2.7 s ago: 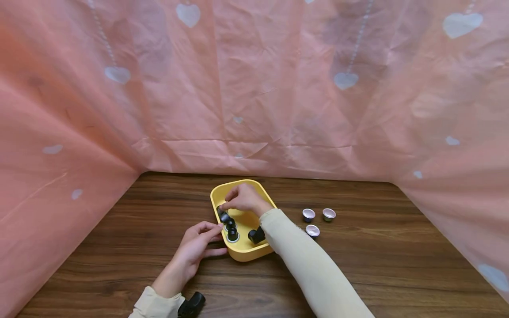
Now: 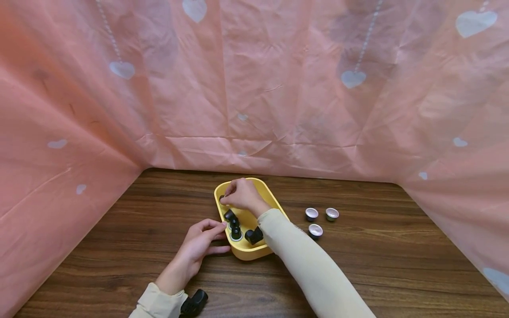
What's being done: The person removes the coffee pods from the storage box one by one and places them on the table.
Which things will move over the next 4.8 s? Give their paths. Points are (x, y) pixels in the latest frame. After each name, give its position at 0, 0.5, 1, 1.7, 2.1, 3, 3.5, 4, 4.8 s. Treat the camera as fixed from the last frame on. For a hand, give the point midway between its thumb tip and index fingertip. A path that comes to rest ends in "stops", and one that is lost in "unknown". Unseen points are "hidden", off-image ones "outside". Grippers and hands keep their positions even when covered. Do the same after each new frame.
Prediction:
metallic grey coffee pod: (223, 198) (228, 191) (243, 185) (269, 185) (286, 183) (317, 190) (328, 201) (336, 220) (339, 230)
right hand: (228, 199) (235, 191) (249, 185) (276, 185) (293, 184) (326, 189) (333, 202) (343, 221) (342, 227)

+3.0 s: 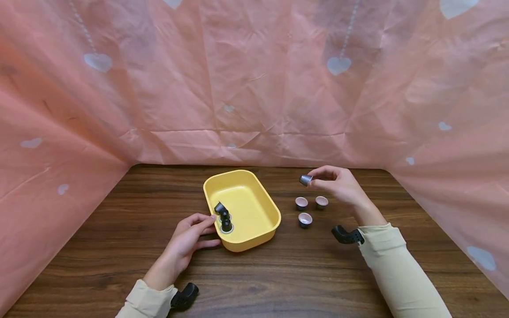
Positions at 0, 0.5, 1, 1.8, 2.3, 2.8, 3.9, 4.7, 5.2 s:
metallic grey coffee pod: (305, 180) (316, 191) (324, 209) (328, 219) (330, 219) (330, 219) (330, 218) stops
right hand: (314, 179) (321, 192) (332, 210) (331, 216) (332, 211) (337, 207) (331, 213) (339, 202) (351, 174)

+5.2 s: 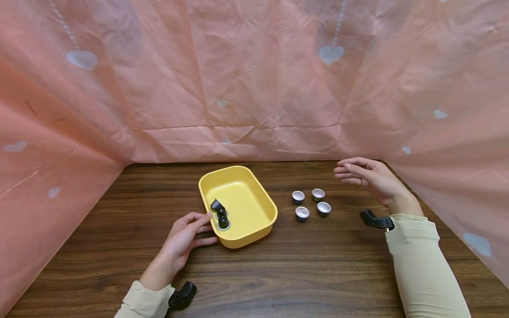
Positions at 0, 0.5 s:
right hand: (346, 166) (326, 163)

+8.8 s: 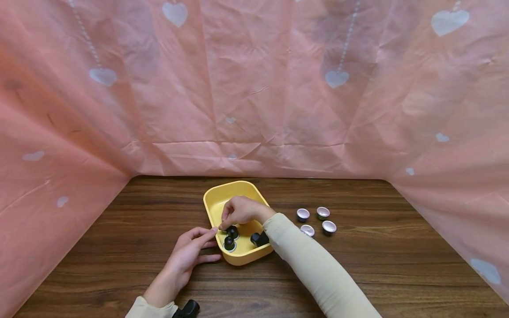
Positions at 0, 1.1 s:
metallic grey coffee pod: (224, 225) (227, 212)
right hand: (228, 225) (228, 208)

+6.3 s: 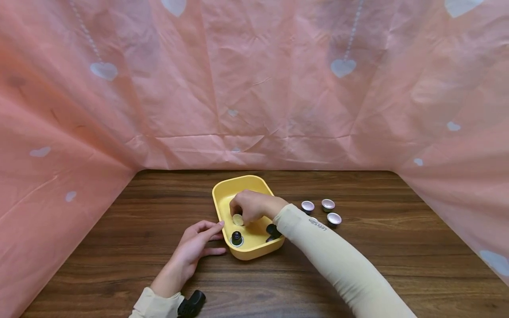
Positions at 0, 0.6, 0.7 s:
black coffee pod with silver lid: (239, 219) (229, 207) (229, 201)
right hand: (247, 221) (235, 212) (234, 207)

